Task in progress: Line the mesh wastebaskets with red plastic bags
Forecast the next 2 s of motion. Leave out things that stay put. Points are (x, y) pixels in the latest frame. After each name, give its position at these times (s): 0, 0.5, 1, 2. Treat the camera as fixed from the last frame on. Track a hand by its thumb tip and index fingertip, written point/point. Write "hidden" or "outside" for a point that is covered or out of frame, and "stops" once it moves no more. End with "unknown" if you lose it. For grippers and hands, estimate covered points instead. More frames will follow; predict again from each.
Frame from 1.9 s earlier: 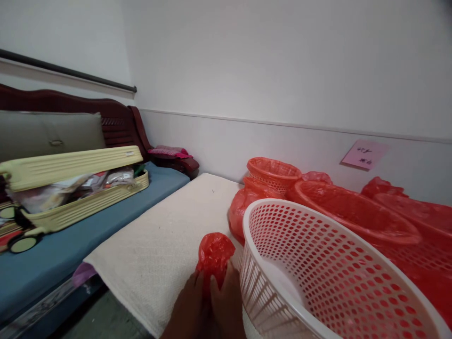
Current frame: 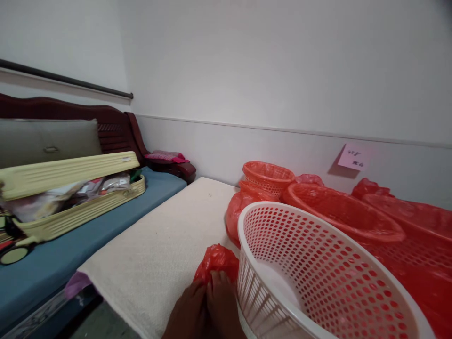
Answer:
crumpled red plastic bag: (217, 265) (216, 265) (217, 263) (209, 269)
left hand: (203, 304)/(206, 287) (198, 302)/(205, 287) (199, 297)/(203, 284) (185, 279)/(187, 274)

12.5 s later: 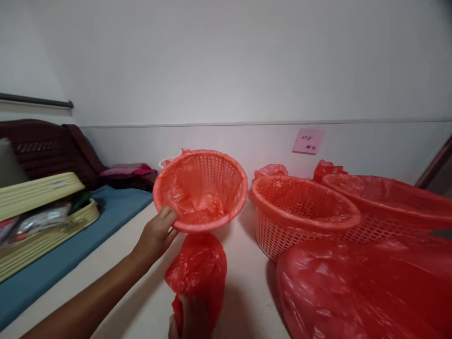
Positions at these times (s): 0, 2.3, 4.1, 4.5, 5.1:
loose red plastic bag: (198, 276) (229, 313) hidden hidden hidden
right hand: (178, 321)/(181, 296) outside unknown

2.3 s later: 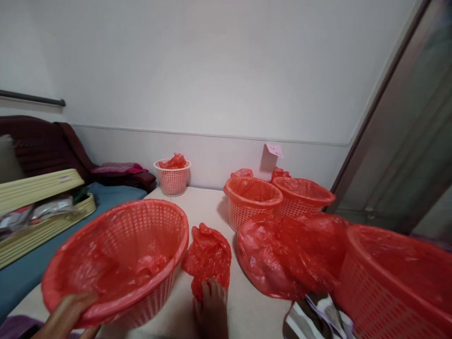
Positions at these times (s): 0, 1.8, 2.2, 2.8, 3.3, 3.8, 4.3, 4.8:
pale pink mesh wastebasket: hidden (164, 291) (174, 292) (180, 292) (178, 298) (177, 298) (177, 296) (179, 294)
red plastic liner bag: hidden (170, 277) (178, 277) (183, 288) (181, 293) (181, 293) (182, 291) (183, 289)
loose red plastic bag: (208, 258) (230, 298) hidden hidden hidden hidden hidden hidden
right hand: (201, 299)/(202, 283) (222, 298)/(222, 271) (232, 303)/(230, 278) (237, 292)/(238, 280) (235, 297)/(238, 281) (231, 300)/(236, 282) stops

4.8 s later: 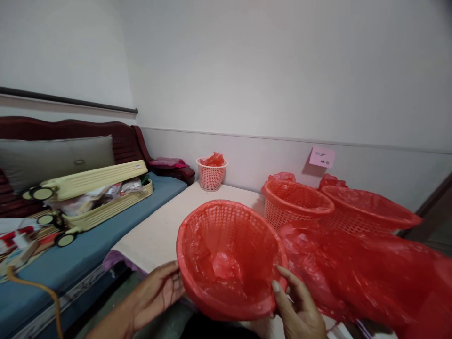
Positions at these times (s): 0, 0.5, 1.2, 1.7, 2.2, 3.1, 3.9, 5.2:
pale pink mesh wastebasket: (231, 260) (230, 258) (235, 261) (239, 266) (244, 265) stops
red plastic liner bag: (231, 260) (230, 258) (238, 254) (243, 255) (241, 247) (248, 251) (250, 254) (245, 265)
left hand: (186, 262)/(190, 262) (184, 268)/(182, 265) (217, 236)/(213, 241) (220, 245)/(222, 245) (230, 257)/(236, 237) (235, 269)/(233, 230) (231, 266)/(218, 283) (223, 270)/(221, 271)
right hand: (274, 279)/(276, 268) (274, 277)/(276, 268) (276, 281)/(275, 266) (287, 285)/(282, 275) (247, 281)/(242, 279) (253, 329)/(250, 324) (292, 241)/(284, 242) (243, 224)/(244, 212)

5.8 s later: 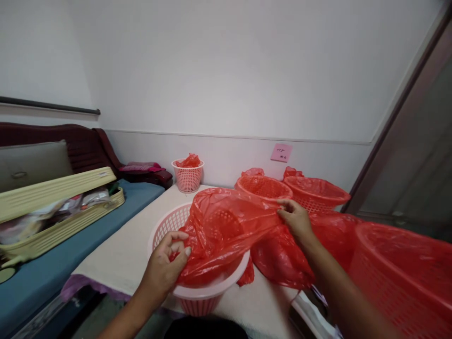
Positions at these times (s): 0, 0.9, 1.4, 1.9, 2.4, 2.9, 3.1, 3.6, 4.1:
red plastic liner bag: (222, 234) (228, 250) (231, 253) (218, 248) (222, 251) (191, 240) (191, 240) (202, 243) (190, 233)
left hand: (191, 244)/(186, 239) (189, 240)/(186, 247) (192, 259)/(189, 249) (160, 235)/(162, 236) (162, 233)/(168, 242) (179, 236)/(179, 245) (176, 236)/(183, 240) (213, 269)/(213, 245) unknown
right hand: (277, 209)/(275, 202) (273, 229)/(267, 233) (278, 222)/(277, 222) (289, 235)/(284, 226) (295, 244)/(289, 240) (196, 277)/(187, 228) (204, 260)/(186, 232) (201, 232)/(200, 224) (220, 213)/(221, 198)

